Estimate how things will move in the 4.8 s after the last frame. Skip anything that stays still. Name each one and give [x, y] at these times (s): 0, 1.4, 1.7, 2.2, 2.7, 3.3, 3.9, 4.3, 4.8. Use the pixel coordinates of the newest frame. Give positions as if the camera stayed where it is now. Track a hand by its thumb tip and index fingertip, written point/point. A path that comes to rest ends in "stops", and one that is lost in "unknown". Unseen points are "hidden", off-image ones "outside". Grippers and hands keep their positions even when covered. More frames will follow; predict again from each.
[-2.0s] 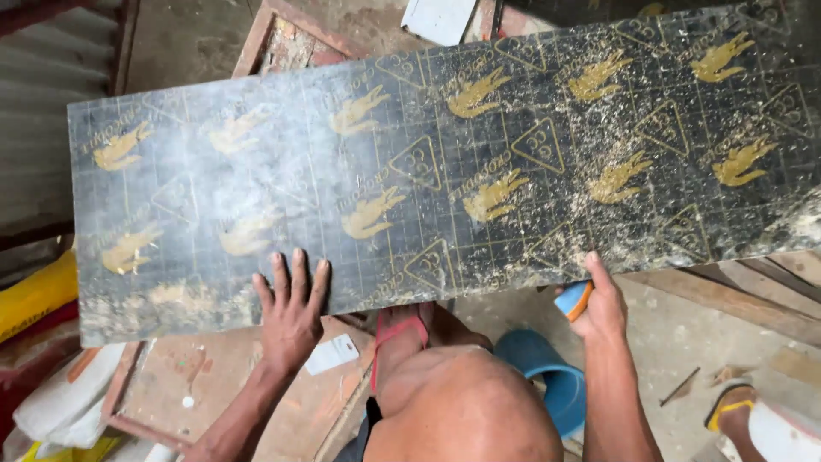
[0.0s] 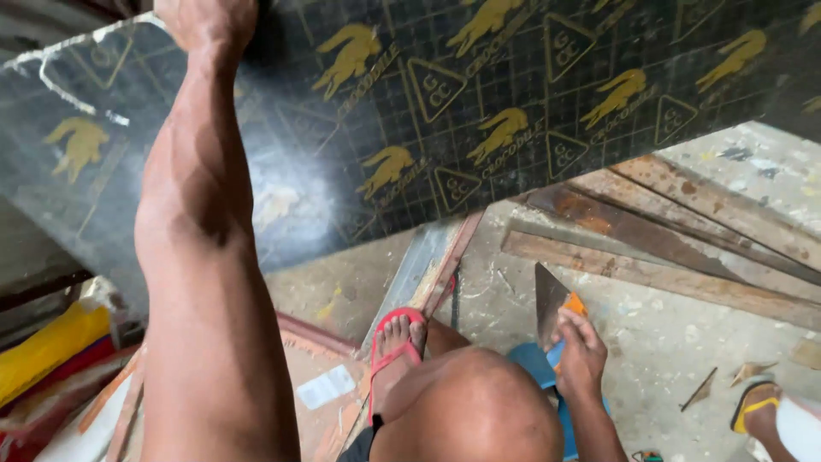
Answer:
black plywood board with gold crocodile logos: [436, 109] [410, 131] [420, 133] [407, 94] [409, 62] [393, 42] [400, 42] [400, 40] [396, 47]
hand saw with orange and blue handle: [559, 305] [496, 284] [538, 212] [556, 166] [534, 139] [548, 106] [553, 102] [565, 91] [559, 98]
left hand: outside/[234, 4] [339, 284]/[286, 227] [299, 277]/[289, 231] [293, 253]/[288, 201] [255, 229]/[248, 178] [254, 206]/[253, 153] [256, 202]/[247, 146] [265, 191]/[252, 134] [256, 194]/[247, 142]
right hand: [562, 318]/[561, 311] [511, 293]/[508, 290] [566, 173]/[534, 182] [579, 117]/[559, 123] [549, 92]/[543, 94] [571, 65]/[561, 69] [579, 63]/[574, 61] [594, 55]/[589, 49] [584, 59]/[581, 55]

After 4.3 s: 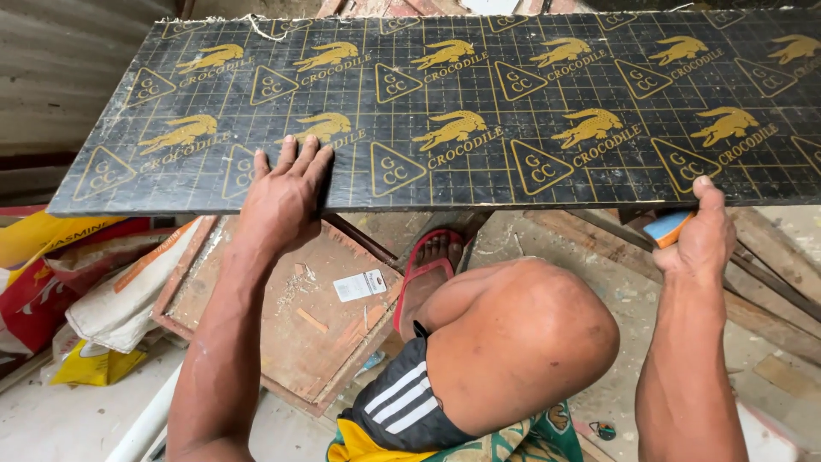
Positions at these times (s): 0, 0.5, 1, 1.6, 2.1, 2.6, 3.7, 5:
black plywood board with gold crocodile logos: [494, 103] [488, 107] [490, 166] [474, 231] [474, 237] [488, 233] [480, 238] [483, 147]
hand saw with orange and blue handle: [666, 226] [659, 230] [622, 306] [641, 390] [663, 399] [682, 401] [669, 415] [678, 299]
left hand: [306, 208]/[327, 145] [296, 206]/[319, 151] [278, 276]/[299, 218] [365, 387]/[375, 319] [494, 371]/[469, 376] [569, 281]/[539, 239] [500, 349]/[510, 297] [329, 240]/[352, 211]
right hand: [703, 181]/[694, 188] [690, 184]/[685, 188] [634, 261]/[626, 275] [637, 333]/[631, 354] [660, 333]/[648, 360] [674, 333]/[662, 361] [673, 353]/[655, 374] [694, 244]/[684, 255]

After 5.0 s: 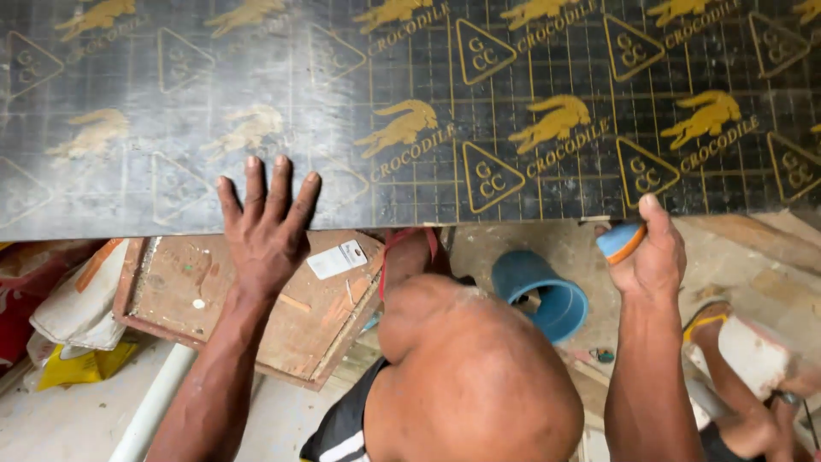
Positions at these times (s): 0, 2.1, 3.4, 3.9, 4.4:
black plywood board with gold crocodile logos: [455, 83] [458, 188] [457, 195] [456, 175] [463, 176]
hand saw with orange and blue handle: [620, 241] [590, 288] [595, 294] stops
right hand: [650, 194]/[639, 199] [601, 242]/[600, 262] [604, 250]/[608, 276] [603, 256]/[613, 285] [611, 257]/[609, 271]

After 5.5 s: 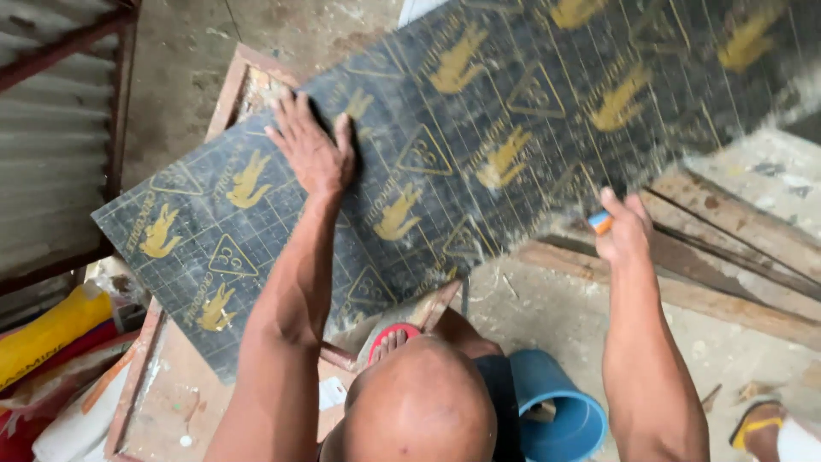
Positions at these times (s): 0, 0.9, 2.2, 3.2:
black plywood board with gold crocodile logos: [481, 128] [498, 128] [482, 116] [387, 170]
hand saw with orange and blue handle: [599, 222] [556, 247] [545, 251] [559, 247]
left hand: [349, 115]/[303, 89] [431, 271]/[408, 200] [400, 266]/[413, 224] [355, 306]/[327, 237]
right hand: [606, 185]/[614, 195] [532, 200]/[535, 204] [552, 217]/[544, 221] [579, 210]/[568, 213]

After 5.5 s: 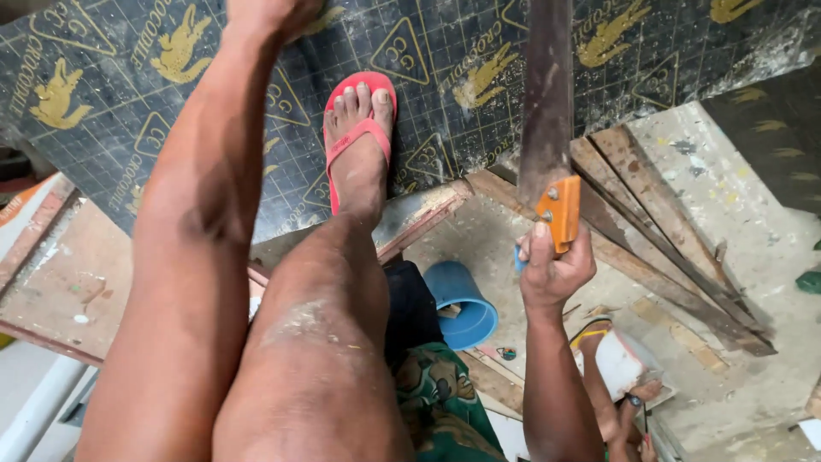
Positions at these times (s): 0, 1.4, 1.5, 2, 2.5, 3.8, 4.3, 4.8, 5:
hand saw with orange and blue handle: [549, 141] [554, 128] [533, 130] [467, 75] [453, 53] outside outside [459, 48] outside
left hand: [301, 12]/outside [284, 206]/[192, 200] [280, 170]/[206, 148] outside outside outside outside [380, 11]/outside outside
right hand: [540, 221]/[538, 231] [545, 176]/[539, 189] [526, 195]/[522, 205] [471, 161]/[485, 122] [472, 144]/[475, 118] outside outside [465, 139]/[480, 113] outside

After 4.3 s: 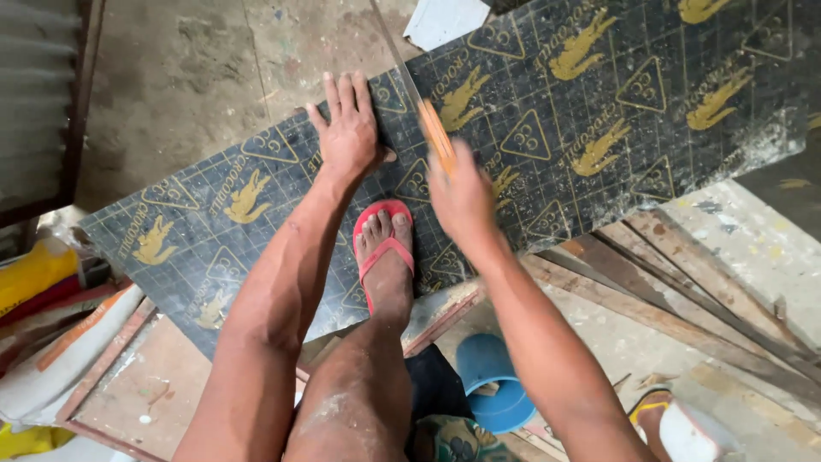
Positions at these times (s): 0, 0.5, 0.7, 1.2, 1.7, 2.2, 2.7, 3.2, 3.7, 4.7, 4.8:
hand saw with orange and blue handle: [419, 100] [459, 201] [414, 54] [434, 141] [479, 246] [447, 184] [413, 84] [420, 67] [434, 152] [457, 199] [480, 257]
left hand: [353, 127]/[356, 73] [397, 164]/[364, 80] [393, 155]/[365, 77] [390, 155]/[365, 80] [396, 158]/[368, 79] [397, 160]/[369, 78] [399, 165]/[369, 77] [393, 164]/[368, 83] [398, 155]/[363, 79] [391, 166]/[364, 85] [385, 148]/[367, 85]
right hand: [435, 159]/[437, 160] [471, 273]/[482, 248] [418, 114]/[430, 103] [442, 206]/[453, 181] [496, 312]/[507, 289] [470, 264]/[484, 235] [428, 151]/[440, 130] [422, 133]/[434, 118] [452, 220]/[468, 193] [471, 268]/[484, 241] [497, 323]/[509, 299]

